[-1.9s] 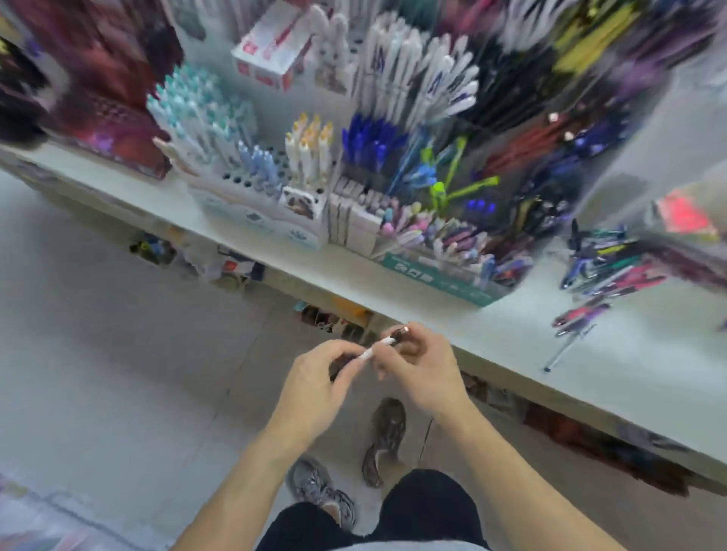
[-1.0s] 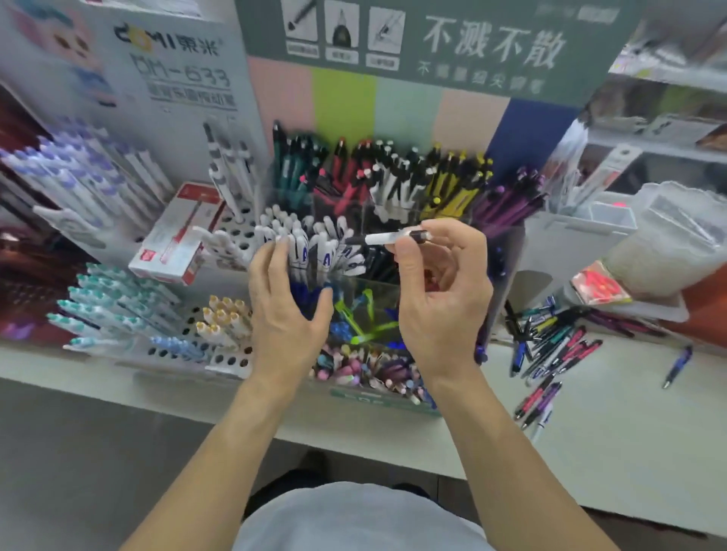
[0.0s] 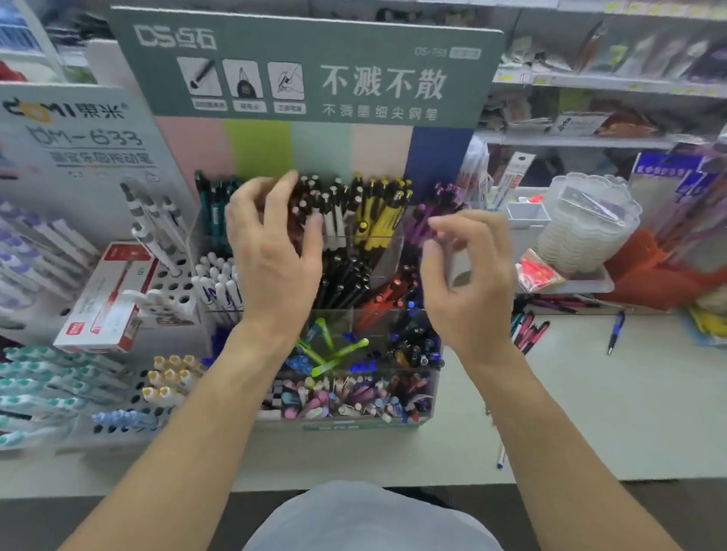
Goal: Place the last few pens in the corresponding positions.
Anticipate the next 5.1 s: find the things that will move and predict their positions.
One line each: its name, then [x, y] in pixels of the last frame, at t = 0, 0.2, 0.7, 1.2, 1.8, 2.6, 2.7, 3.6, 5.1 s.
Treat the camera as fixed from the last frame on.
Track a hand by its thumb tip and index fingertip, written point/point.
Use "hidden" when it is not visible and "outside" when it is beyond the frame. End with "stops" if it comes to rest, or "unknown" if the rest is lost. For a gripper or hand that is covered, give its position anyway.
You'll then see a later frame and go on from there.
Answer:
bunch of assorted pens: [527, 332] [527, 332] [527, 332] [527, 332] [506, 348] [489, 353] [486, 354] [489, 368] [481, 384]
left hand: [309, 212]/[290, 182] [434, 306]/[437, 299] [487, 363]/[471, 345] [490, 333]/[452, 314] [491, 350]/[467, 335] [448, 330]/[430, 332] [450, 336]/[434, 336] [473, 359]/[469, 359] [496, 389]/[484, 387]
right hand: [438, 238]/[437, 222] [516, 360]/[524, 350] [527, 430]/[530, 422] [526, 372]/[541, 367] [510, 339]/[525, 325] [490, 344]/[505, 339] [490, 348]/[503, 341] [493, 383]/[503, 375] [500, 370]/[485, 375]

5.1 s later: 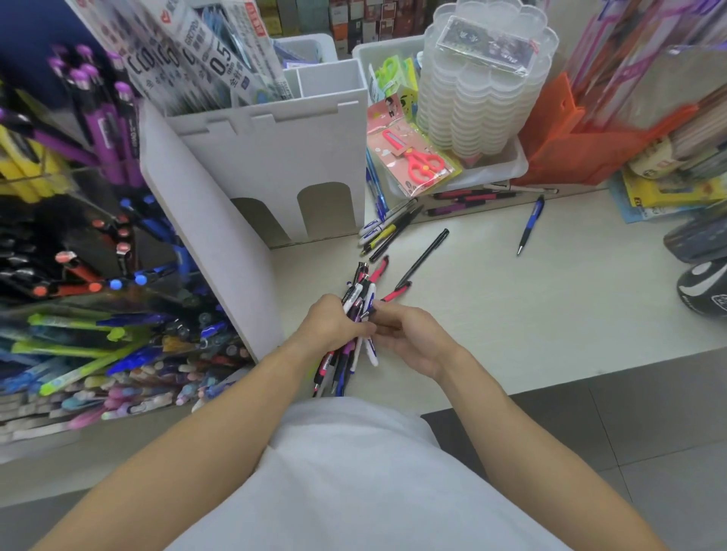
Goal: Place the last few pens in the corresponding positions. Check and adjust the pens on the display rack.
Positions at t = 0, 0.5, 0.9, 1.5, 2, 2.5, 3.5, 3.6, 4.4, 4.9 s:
bunch of assorted pens: [350, 327] [338, 326] [360, 320] [354, 346] [357, 368] [343, 357] [295, 355] [268, 363] [212, 478] [180, 513]
pink and black pens: hidden hidden hidden hidden hidden hidden hidden hidden [206, 399] [182, 448]
lime green pen: hidden hidden hidden hidden hidden hidden [228, 449] [168, 475] outside outside
left hand: [373, 328]/[357, 329] [360, 324]/[350, 327] [388, 299]/[390, 320] [386, 346]/[381, 346] [383, 373]/[380, 372] [370, 353]/[367, 356] [327, 347]/[331, 345] [300, 353]/[306, 350] [252, 499]/[273, 470] [212, 513]/[242, 476]
right hand: [371, 307]/[357, 315] [387, 291]/[385, 294] [375, 322]/[378, 310] [345, 307]/[380, 256] [351, 311]/[348, 298] [339, 401]/[356, 380] [344, 320]/[346, 303] [325, 324]/[334, 325] [196, 420]/[204, 338] [188, 403]/[192, 393]

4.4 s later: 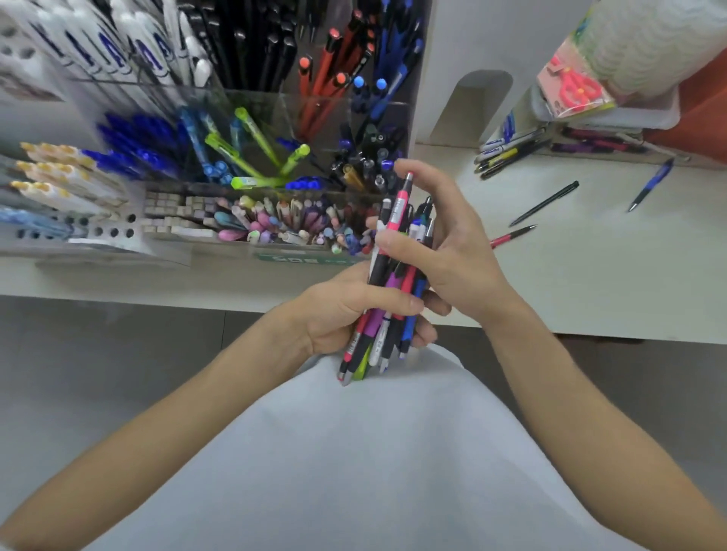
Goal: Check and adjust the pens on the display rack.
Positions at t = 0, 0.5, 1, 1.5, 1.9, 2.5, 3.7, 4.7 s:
bunch of assorted pens: [386, 290] [358, 308] [319, 305] [274, 304] [257, 293] [257, 294] [251, 279] [187, 255]
pink and black pens: [395, 222] [393, 245] [373, 318] [326, 326] [292, 300] [283, 295] [316, 273] [307, 231]
pair of teal pens: hidden hidden hidden hidden hidden hidden [222, 220] [127, 219]
lime green pen: [363, 364] [342, 331] [321, 299] [270, 255] [242, 246] [258, 288] [241, 270] [168, 243]
left hand: [422, 313]/[439, 298] [399, 308]/[407, 298] [349, 291]/[364, 297] [286, 270]/[316, 288] [259, 264]/[289, 250] [246, 254]/[279, 243] [279, 266]/[282, 252] [223, 208]/[229, 218]
right hand: [380, 238]/[398, 170] [418, 203]/[422, 195] [344, 272]/[357, 249] [324, 265]/[322, 266] [240, 324]/[247, 288] [232, 310]/[259, 318] [303, 225]/[287, 232] [279, 242]/[284, 217]

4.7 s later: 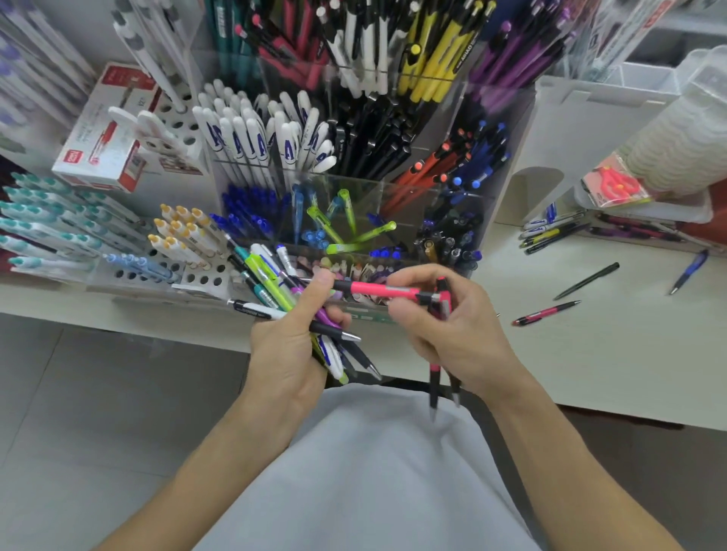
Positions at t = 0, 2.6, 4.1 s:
bunch of assorted pens: [298, 312] [233, 181] [264, 248]
pink and black pens: [409, 301] outside [303, 47]
pair of teal pens: [256, 278] [208, 122] [263, 179]
lime green pen: [284, 301] [243, 204] [283, 227]
left hand: [332, 274]/[336, 283] [275, 175]/[272, 168] [298, 275]/[312, 253]
right hand: [385, 309]/[388, 287] outside [287, 211]/[297, 160]

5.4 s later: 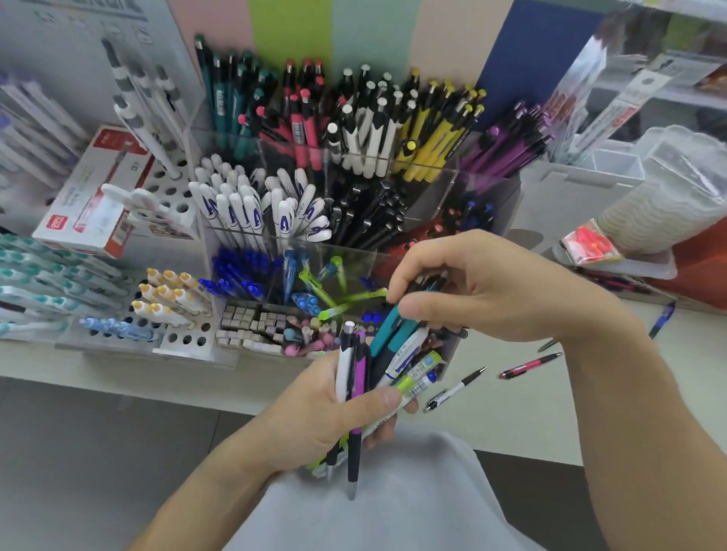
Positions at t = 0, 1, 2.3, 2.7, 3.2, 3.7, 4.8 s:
bunch of assorted pens: [363, 398] [317, 318] [270, 334] [283, 347] [308, 354] [274, 329] [250, 335]
pair of teal pens: [395, 329] [411, 246] [199, 110] hidden hidden hidden hidden
pair of white pens with blue clips: [400, 369] [336, 341] [284, 355] [295, 364] [360, 245] [304, 332] [320, 327]
lime green pen: [392, 398] [328, 318] [286, 332] [302, 362] [319, 391] [264, 285] [273, 345]
left hand: [403, 387]/[409, 397] [363, 286]/[349, 272] [291, 299]/[316, 302] [321, 323]/[338, 319] [331, 317]/[362, 336] [296, 291]/[308, 299] [276, 289]/[276, 286]
right hand: [400, 301]/[395, 302] [446, 212]/[432, 205] [217, 73]/[192, 35] [280, 261]/[280, 241] [382, 172]/[395, 175] [328, 375]/[329, 354] [315, 339]/[302, 347]

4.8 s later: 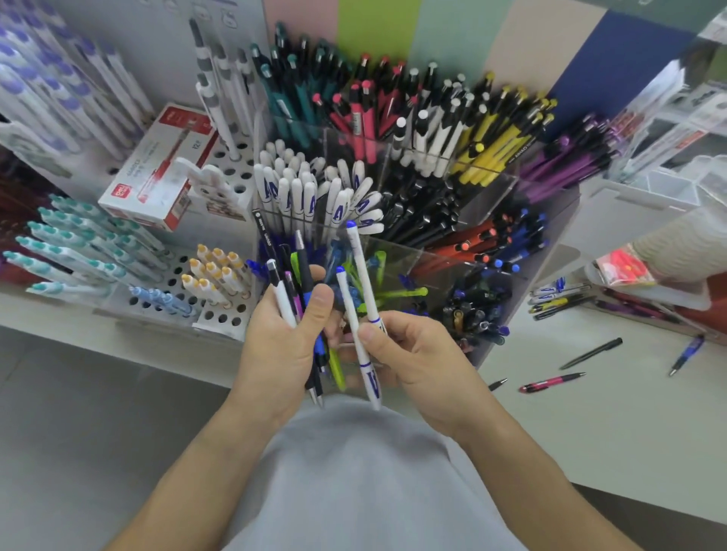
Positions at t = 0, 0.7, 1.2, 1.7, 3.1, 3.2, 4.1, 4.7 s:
bunch of assorted pens: [301, 318] [282, 306] [260, 282] [282, 288] [312, 331] [307, 330] [309, 336] [325, 342]
pair of white pens with blue clips: [363, 318] [376, 314] [355, 284] [411, 197] [363, 212] stops
lime green pen: [321, 329] [305, 320] [283, 293] [301, 300] [334, 347] [349, 315] [354, 281] hidden
left hand: [332, 276]/[328, 273] [316, 288]/[323, 292] [306, 252]/[305, 263] [305, 256]/[320, 250] [340, 304]/[359, 310] [347, 300]/[359, 299] [339, 309]/[348, 316] [355, 316]/[368, 311]
right hand: [360, 329]/[345, 336] [405, 320]/[387, 315] [371, 306]/[378, 297] [409, 199]/[406, 186] [340, 277]/[344, 258] [367, 260]/[373, 240] [370, 288]/[347, 245] [360, 293]/[348, 249]

